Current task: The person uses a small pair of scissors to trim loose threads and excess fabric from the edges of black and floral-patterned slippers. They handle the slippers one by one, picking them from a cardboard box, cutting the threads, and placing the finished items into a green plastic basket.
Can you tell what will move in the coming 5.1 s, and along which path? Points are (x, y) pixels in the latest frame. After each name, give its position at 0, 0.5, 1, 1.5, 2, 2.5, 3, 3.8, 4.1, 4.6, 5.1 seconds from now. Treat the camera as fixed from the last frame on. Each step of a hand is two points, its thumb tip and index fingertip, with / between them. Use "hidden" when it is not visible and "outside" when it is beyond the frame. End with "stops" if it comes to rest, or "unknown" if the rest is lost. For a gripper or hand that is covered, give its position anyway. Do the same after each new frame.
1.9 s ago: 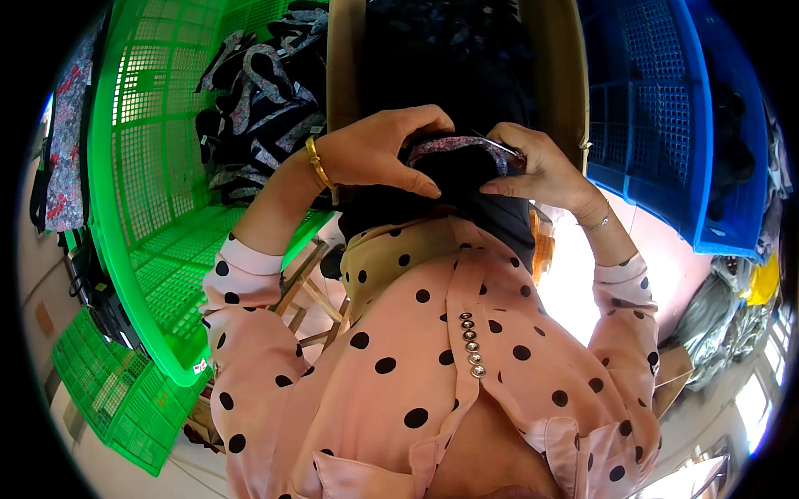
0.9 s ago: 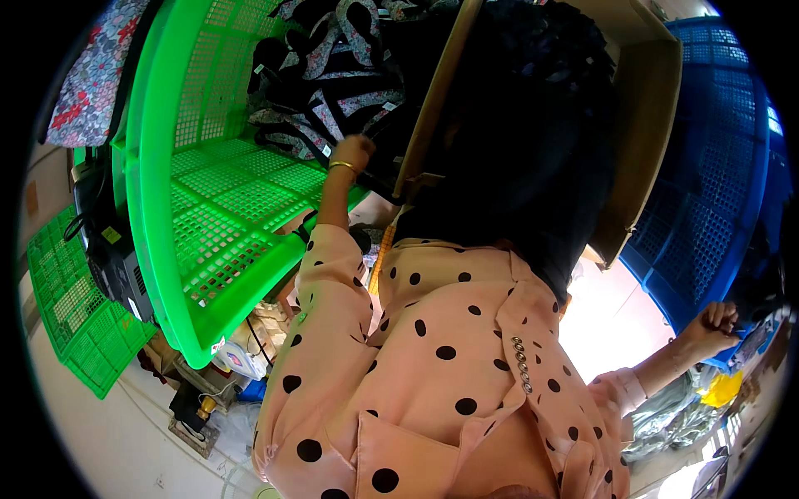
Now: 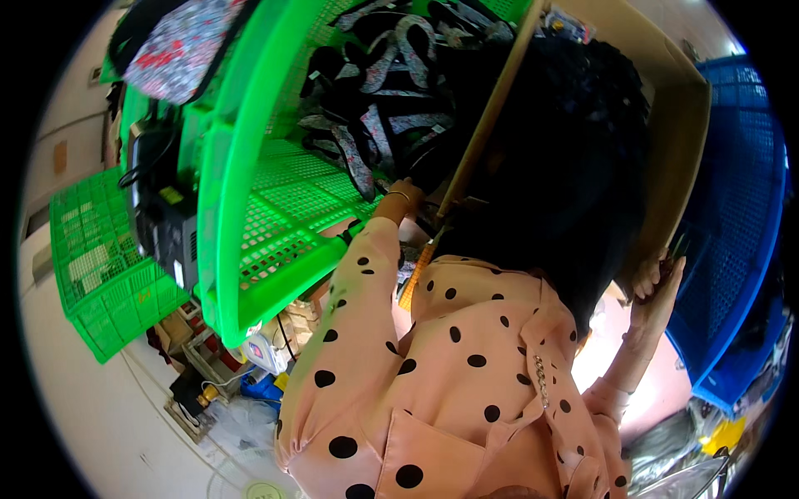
small metal thread scissors: (675, 251) (662, 275) (621, 270) (630, 283) (612, 285) (613, 278) (626, 278) (613, 274) (614, 280) (613, 272) (618, 273)
black and floral slipper: (432, 162) (509, 158) (548, 255) (561, 278) (555, 268) (554, 266) (591, 272) (563, 260) (561, 262) (565, 263) (592, 262)
left hand: (410, 218)/(415, 207) (489, 208)/(480, 194) (558, 302)/(567, 298) (609, 275)/(616, 265) (621, 273)/(617, 267) (626, 270)/(623, 261) (604, 258)/(616, 255) (619, 249)/(620, 247) (617, 216)/(635, 212) (617, 244)/(620, 245) (582, 299)/(592, 287)
right hand: (682, 259)/(659, 254) (652, 270)/(642, 259) (604, 266)/(612, 262) (629, 274)/(626, 284) (604, 291)/(602, 295) (604, 283)/(603, 290) (632, 286)/(610, 291) (619, 278)/(600, 283) (618, 290)/(603, 293) (615, 276)/(599, 283) (624, 283)/(600, 285)

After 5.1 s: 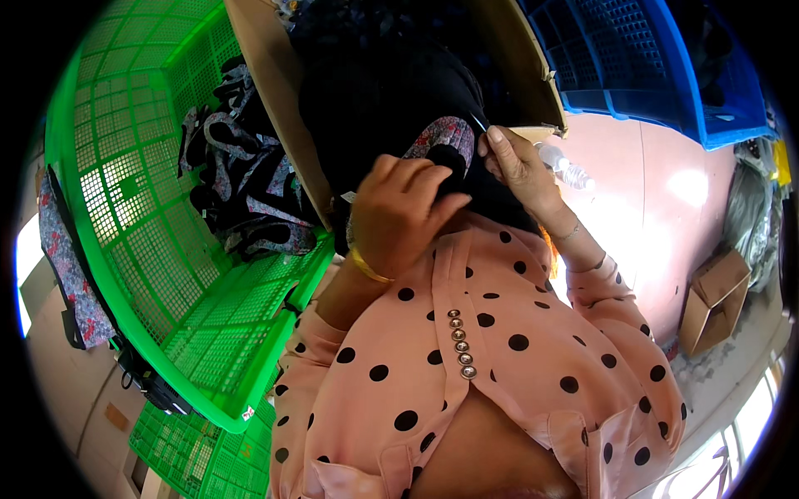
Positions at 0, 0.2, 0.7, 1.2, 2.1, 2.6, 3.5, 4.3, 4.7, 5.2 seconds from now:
small metal thread scissors: (482, 127) (487, 128) (465, 154) (503, 139) (458, 222) (455, 207) (455, 138) (493, 129) (467, 123) (474, 94)
black and floral slipper: (431, 152) (425, 153) (445, 180) (454, 188) (445, 261) (435, 238) (422, 170) (432, 164) (432, 163) (421, 162)
left hand: (455, 192)/(444, 175) (451, 173)/(444, 158) (444, 169)/(448, 155) (452, 180)/(455, 170) (444, 302)/(449, 235) (436, 284)/(430, 250) (390, 145)/(399, 132) (409, 123)/(402, 102) (422, 113)/(414, 109) (319, 77)/(308, 60)
right hand: (493, 129)/(482, 156) (490, 136)/(488, 144) (463, 174)/(491, 152) (497, 148)/(511, 154) (448, 258)/(456, 230) (461, 276)/(448, 221) (469, 133)/(468, 122) (486, 142)/(501, 133) (461, 141)/(489, 129) (472, 98)/(472, 111)

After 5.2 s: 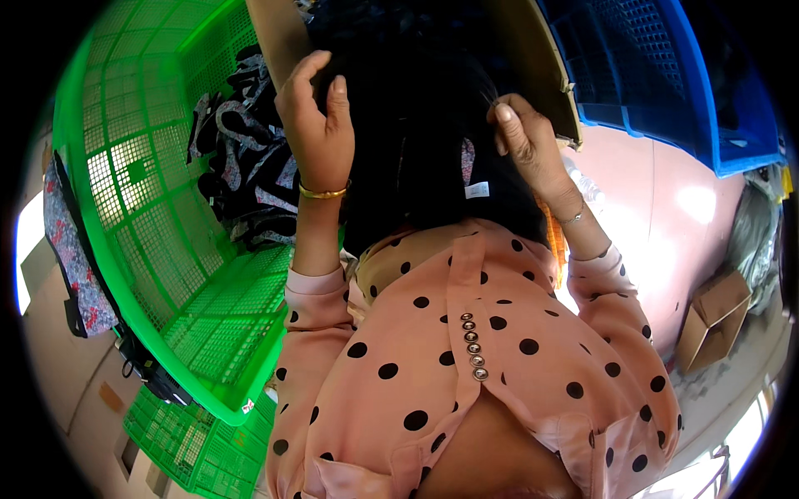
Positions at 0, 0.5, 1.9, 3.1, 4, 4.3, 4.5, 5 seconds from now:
small metal thread scissors: (494, 104) (519, 77) (518, 213) (525, 219) (523, 186) (511, 133) (512, 122) (523, 122)
black and floral slipper: (437, 168) (456, 139) (484, 224) (481, 227) (464, 199) (456, 175) (428, 143) (410, 146)
left hand: (339, 76)/(329, 57) (429, 146)/(422, 111) (479, 199)/(473, 198) (487, 208)/(490, 203) (417, 175)/(396, 149) (434, 187)/(433, 178) (377, 152)/(396, 135) (359, 153)/(373, 135)
right hand: (492, 108)/(491, 120) (488, 103)/(482, 87) (498, 236)/(494, 203) (506, 230)/(506, 208) (500, 200)/(509, 186) (488, 138)/(482, 157) (494, 143)/(489, 137) (494, 124)/(487, 134)

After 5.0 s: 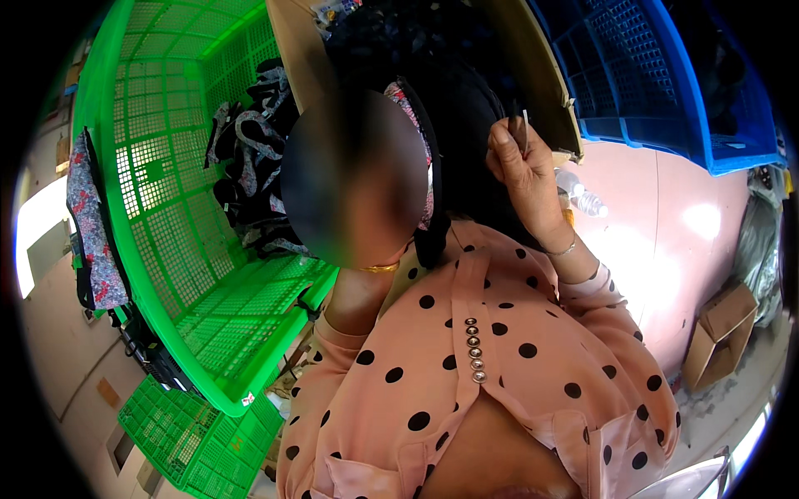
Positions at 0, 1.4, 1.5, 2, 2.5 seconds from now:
small metal thread scissors: (519, 130) (482, 203) (491, 205) (485, 160) (428, 109)
black and floral slipper: (418, 156) (479, 231) (487, 228) (481, 202) (423, 129)
left hand: (371, 159)/(384, 144) (492, 275)/(487, 244) (488, 268)/(487, 243) (470, 228)/(473, 204) (411, 127)/(403, 115)
right hand: (492, 131)/(486, 142) (473, 244)/(478, 196) (495, 244)/(498, 210) (479, 199)/(465, 196) (427, 140)/(431, 119)

